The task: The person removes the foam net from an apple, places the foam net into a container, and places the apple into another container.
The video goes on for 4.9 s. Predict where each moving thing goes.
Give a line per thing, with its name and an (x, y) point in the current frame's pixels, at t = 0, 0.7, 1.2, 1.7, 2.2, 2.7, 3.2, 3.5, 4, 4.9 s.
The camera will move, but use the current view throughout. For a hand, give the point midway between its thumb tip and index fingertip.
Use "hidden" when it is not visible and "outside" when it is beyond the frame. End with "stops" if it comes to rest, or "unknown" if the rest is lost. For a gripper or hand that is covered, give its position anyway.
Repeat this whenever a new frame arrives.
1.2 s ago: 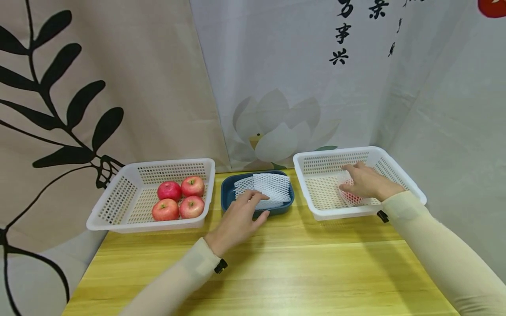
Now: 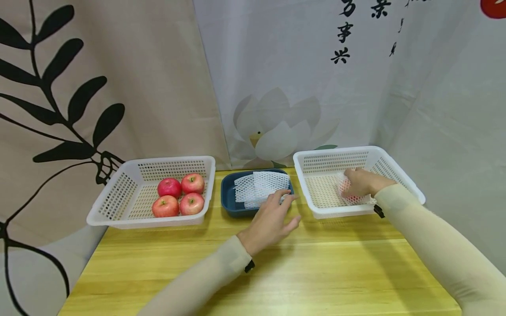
red apple: (352, 190) (351, 190) (352, 190) (351, 189) (352, 189) (352, 188) (351, 187) (350, 184) (344, 183) (337, 185)
white foam net: (349, 190) (349, 190) (350, 190) (349, 189) (350, 189) (349, 188) (348, 187) (347, 184) (341, 183) (333, 184)
left hand: (294, 206) (310, 205) (310, 197) (309, 192) unknown
right hand: (338, 183) (337, 187) (337, 187) (336, 187) (338, 188) (339, 188) (339, 187) (338, 184) (334, 185) (325, 187)

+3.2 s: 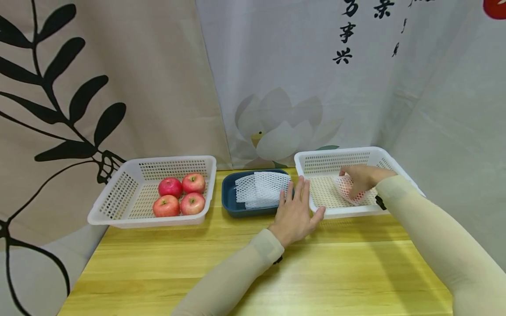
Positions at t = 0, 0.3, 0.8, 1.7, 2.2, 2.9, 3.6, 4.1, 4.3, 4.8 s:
red apple: (353, 188) (351, 185) (345, 184) (337, 186) (332, 185) (325, 189) (308, 204) (292, 216) (286, 221) (274, 234)
white foam net: (349, 188) (348, 185) (342, 184) (334, 185) (329, 184) (322, 188) (304, 202) (289, 215) (282, 220) (271, 233)
right hand: (340, 188) (339, 185) (335, 185) (326, 188) (320, 184) (313, 185) (295, 201) (280, 214) (274, 220) (265, 232)

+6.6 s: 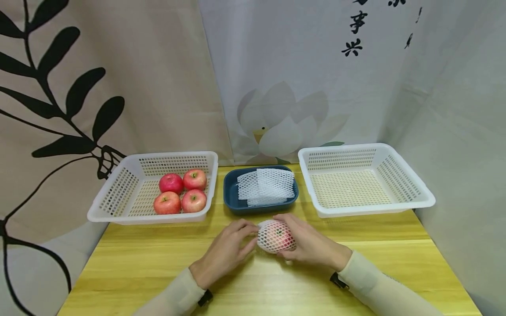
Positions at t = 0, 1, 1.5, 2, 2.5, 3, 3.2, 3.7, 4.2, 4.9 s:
left hand: (254, 235) (262, 234) (264, 233) (263, 237) (263, 240) (265, 238) (266, 239) (254, 226) (265, 239) (264, 236)

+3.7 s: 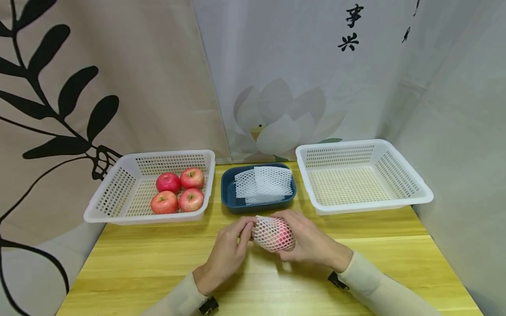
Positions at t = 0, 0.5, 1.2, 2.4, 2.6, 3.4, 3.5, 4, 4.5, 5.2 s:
red apple: (277, 235) (273, 236) (266, 235) (254, 227) (254, 227) (254, 230) stops
white foam net: (274, 234) (274, 236) (275, 235) (281, 222) (280, 210) (260, 164) (258, 164) (260, 177) (260, 183) (259, 184)
left hand: (252, 225) (263, 238) (262, 235) (257, 225) (256, 224) (257, 229) stops
right hand: (270, 234) (269, 234) (272, 233) (280, 212) (281, 200) (265, 166) (263, 165) (258, 183) (255, 193) (262, 193)

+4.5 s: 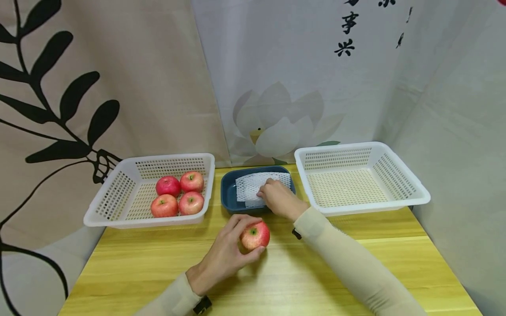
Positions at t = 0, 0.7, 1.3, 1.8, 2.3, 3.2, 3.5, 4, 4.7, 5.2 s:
red apple: (255, 235) (255, 236) (254, 233) (248, 227) (232, 216) (192, 192) (180, 187) (160, 183) (143, 184) (142, 185)
left hand: (258, 234) (258, 235) (257, 232) (250, 226) (235, 213) (195, 188) (181, 184) (160, 178) (142, 177) (138, 178)
right hand: (255, 195) (261, 196) (264, 190) (268, 188) (278, 192) (304, 187) (311, 186) (321, 184) (329, 180) (336, 179)

